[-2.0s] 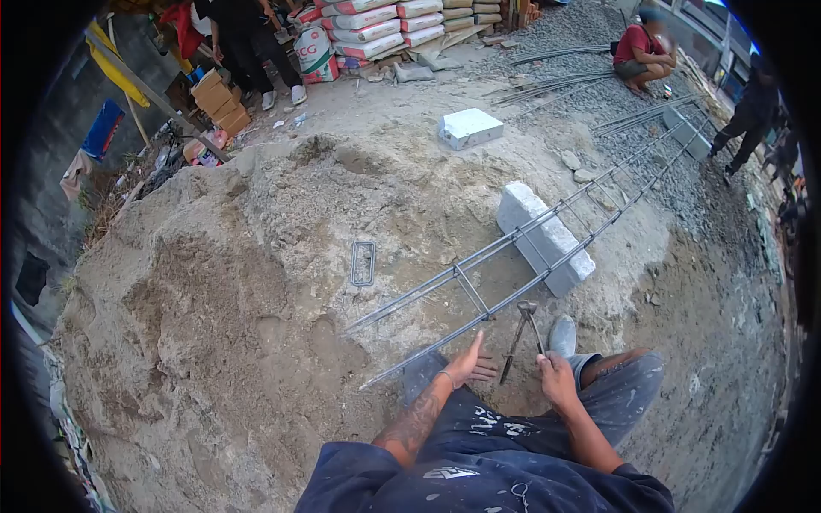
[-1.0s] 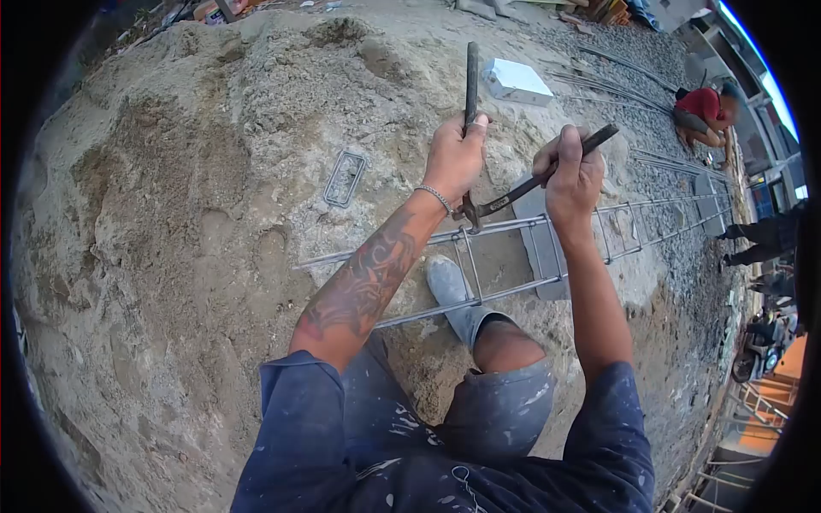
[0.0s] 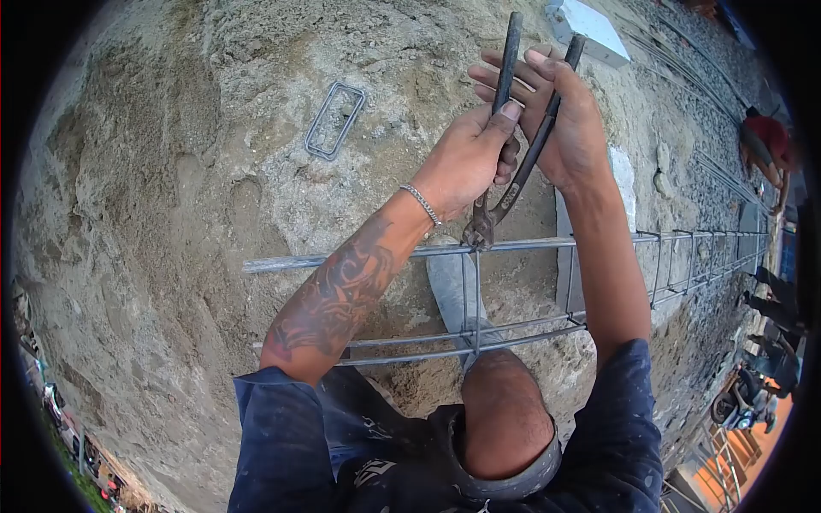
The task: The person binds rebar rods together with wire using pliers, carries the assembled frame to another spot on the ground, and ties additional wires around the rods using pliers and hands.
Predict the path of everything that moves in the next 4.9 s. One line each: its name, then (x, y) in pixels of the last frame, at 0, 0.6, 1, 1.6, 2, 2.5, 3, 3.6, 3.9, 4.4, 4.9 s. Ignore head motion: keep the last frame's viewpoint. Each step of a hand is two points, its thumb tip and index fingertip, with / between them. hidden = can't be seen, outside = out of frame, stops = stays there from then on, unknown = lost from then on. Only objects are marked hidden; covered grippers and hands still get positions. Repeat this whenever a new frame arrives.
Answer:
long-handled steel pincer pliers: (517, 147) (555, 162) (583, 200) (587, 208) (580, 256) (558, 300) (555, 298) (605, 288) (584, 295) (588, 299) (601, 348)
long rebar cage frame: (575, 280) (575, 280) (575, 280) (575, 280) (574, 280) (584, 277) (577, 282) (584, 282) (580, 282) (585, 280) (597, 285)
left hand: (518, 106)/(519, 140) (576, 202)/(555, 201) (587, 243)/(554, 225) (581, 246)/(558, 225) (453, 268)/(449, 246) (455, 253)/(451, 242) (467, 236)/(457, 228) (480, 257)/(461, 237) (478, 255)/(450, 242) (487, 237)/(481, 229) (456, 270)/(466, 255)
right hand: (548, 55)/(516, 54) (633, 63)/(592, 83) (705, 161)/(654, 159) (700, 186)/(662, 178) (717, 282)/(681, 264) (658, 356)/(632, 351) (642, 339)/(631, 305) (667, 344)/(662, 310) (684, 363)/(681, 345) (690, 365)/(689, 349) (691, 402)/(687, 393)

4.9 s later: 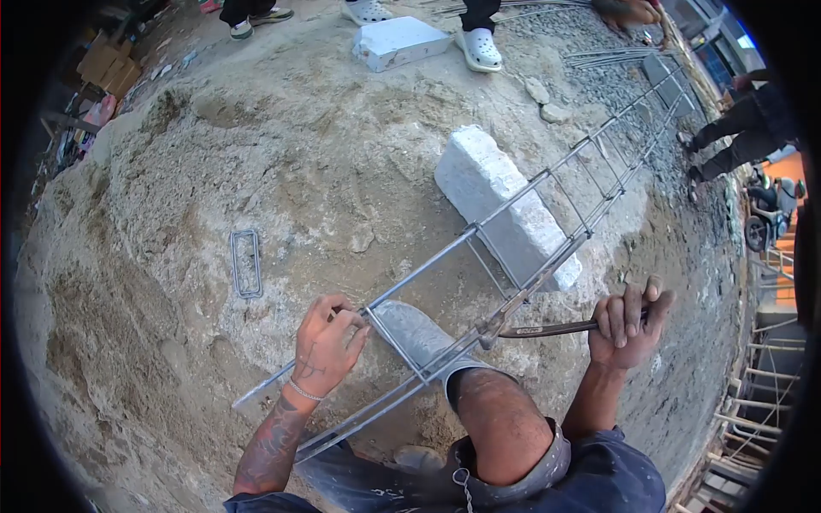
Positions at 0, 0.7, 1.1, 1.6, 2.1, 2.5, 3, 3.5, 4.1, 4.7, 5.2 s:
long-handled steel pincer pliers: (532, 318) (513, 347) (593, 364) (751, 381) (661, 402) (671, 382) (638, 382) (481, 370) (420, 368) (403, 368) (412, 377)
long rebar cage frame: (511, 260) (507, 262) (503, 268) (519, 271) (510, 277) (510, 277) (510, 277) (510, 277) (510, 277) (496, 272) (499, 266)
left hand: (368, 334)/(364, 320) (365, 309)/(359, 303) (364, 304)/(359, 294) (360, 305)/(350, 297) (353, 376)/(345, 369) (449, 417)/(437, 408) (645, 407)/(614, 355) (501, 366)/(487, 369) (393, 398)/(385, 381) (380, 386)/(381, 358) (386, 381)/(385, 361)
right hand: (676, 295)/(658, 294) (521, 331)/(509, 344) (534, 351)/(525, 358) unknown

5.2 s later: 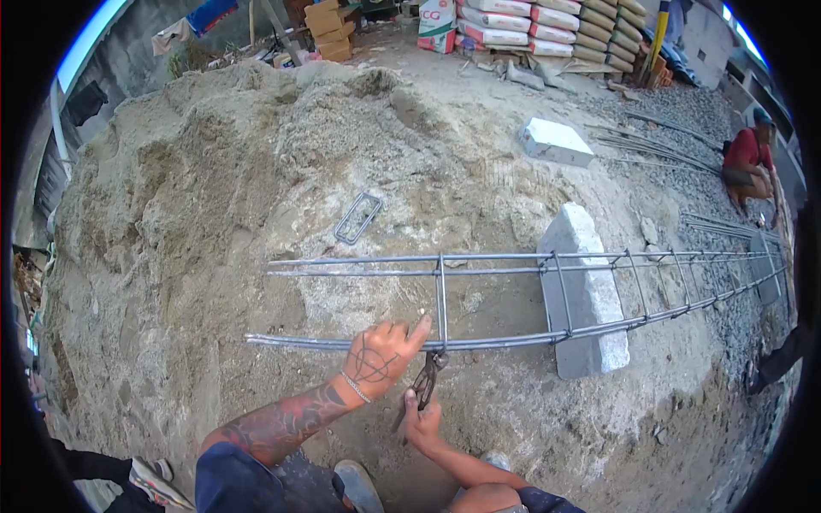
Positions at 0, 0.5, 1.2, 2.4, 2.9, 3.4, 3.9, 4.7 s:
long-handled steel pincer pliers: (422, 385) (440, 402) (432, 381) (431, 388) (435, 396) (441, 383) (445, 399) (429, 388)
left hand: (407, 344)/(422, 320) (413, 356)/(413, 328) (395, 380)/(402, 352) (402, 354)/(398, 346) (403, 354)/(399, 345) (411, 391)/(402, 364) (432, 403)/(439, 399) (443, 401)/(422, 402)
right hand: (409, 391)/(412, 388) (428, 408)/(427, 415) (424, 386)/(423, 377) (426, 390)/(427, 379) (438, 388)/(423, 408) (432, 384)/(431, 376) (445, 415)/(452, 426) (422, 416)/(422, 421)

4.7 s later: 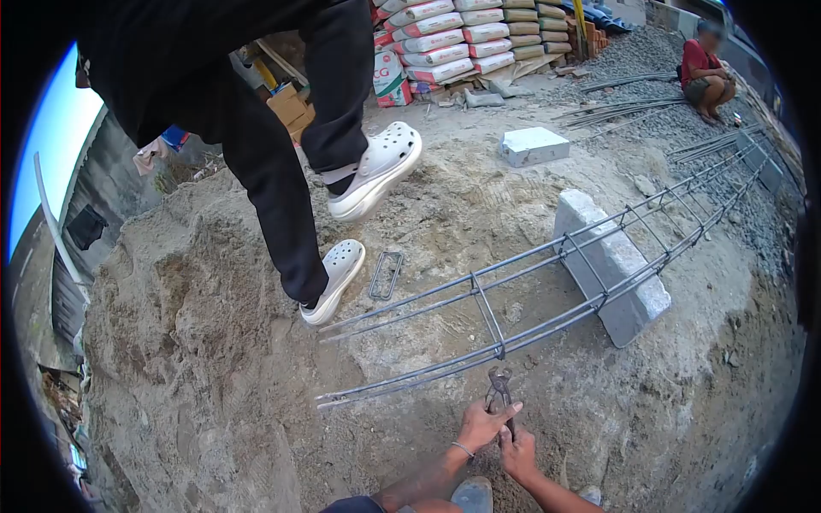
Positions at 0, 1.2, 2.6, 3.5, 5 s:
long-handled steel pincer pliers: (500, 400) (514, 392) (515, 391) (521, 398) (548, 375)
left hand: (517, 406)/(498, 415) (533, 394)/(508, 399) (530, 395)/(507, 393) (503, 390)/(481, 370) (488, 362)/(483, 354)
right hand: (502, 428)/(504, 434) (516, 413)/(516, 417) (516, 417)/(520, 426) (530, 424)/(535, 419) (575, 401)/(595, 404)

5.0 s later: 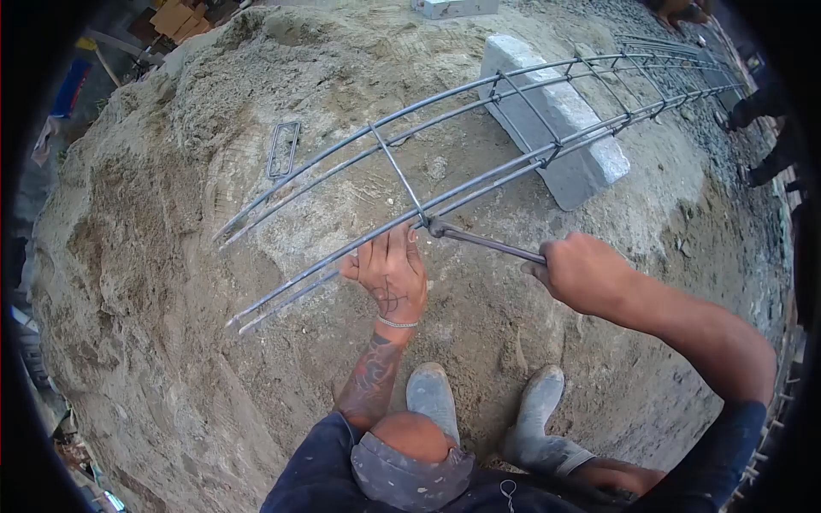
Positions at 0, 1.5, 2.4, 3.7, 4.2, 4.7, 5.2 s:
long-handled steel pincer pliers: (494, 246) (471, 331) stops
left hand: (412, 232)/(404, 222) (400, 241)/(403, 223) (412, 230)/(414, 220) (437, 231)/(421, 212) (436, 221)/(423, 216) (440, 241)/(418, 231) (448, 222)/(449, 212)
right hand: (530, 277)/(553, 281) (442, 263)/(439, 240) (410, 258)/(418, 220) (451, 212)/(454, 201) (458, 194)/(466, 192) (443, 210)/(446, 208) (457, 208)/(460, 198)

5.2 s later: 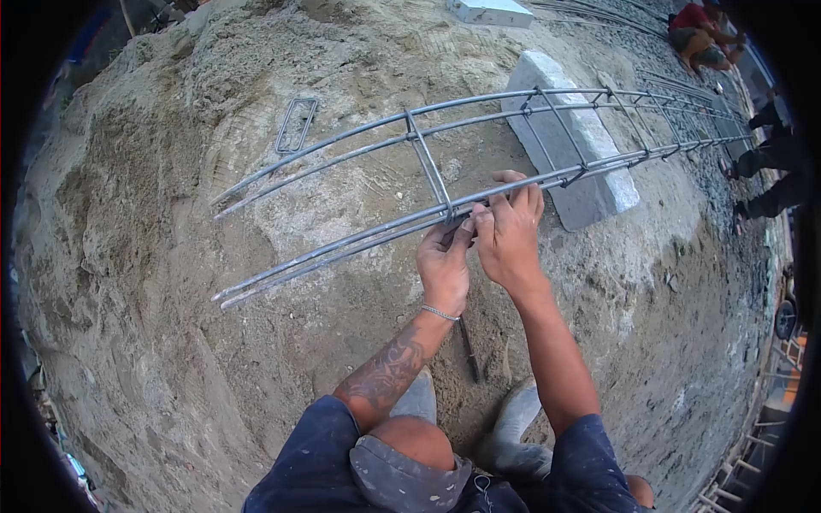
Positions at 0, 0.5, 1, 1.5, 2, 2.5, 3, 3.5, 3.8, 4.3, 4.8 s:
short piece of tie wire: (459, 217) (466, 226) (465, 221) (458, 231) (460, 238) (453, 232) (458, 233) (455, 237) (453, 235) (454, 228) (475, 219)
left hand: (467, 225)/(466, 215) (465, 217)/(460, 216) (454, 226)/(468, 202) (448, 230)/(467, 212) (460, 236)/(464, 231) (459, 244)/(464, 245) (466, 241)/(468, 244) (459, 242)/(459, 245) (458, 242)/(465, 251) (450, 229)/(460, 241) (474, 218)/(482, 224)
right hand: (481, 213)/(482, 203) (484, 234)/(497, 217) (484, 207)/(494, 189) (470, 233)/(477, 228) (467, 255)/(473, 243) (462, 220)/(453, 233) (459, 218)/(453, 228) (456, 221)/(449, 231) (455, 223)/(446, 234) (456, 218)/(450, 232) (457, 223)/(464, 203)

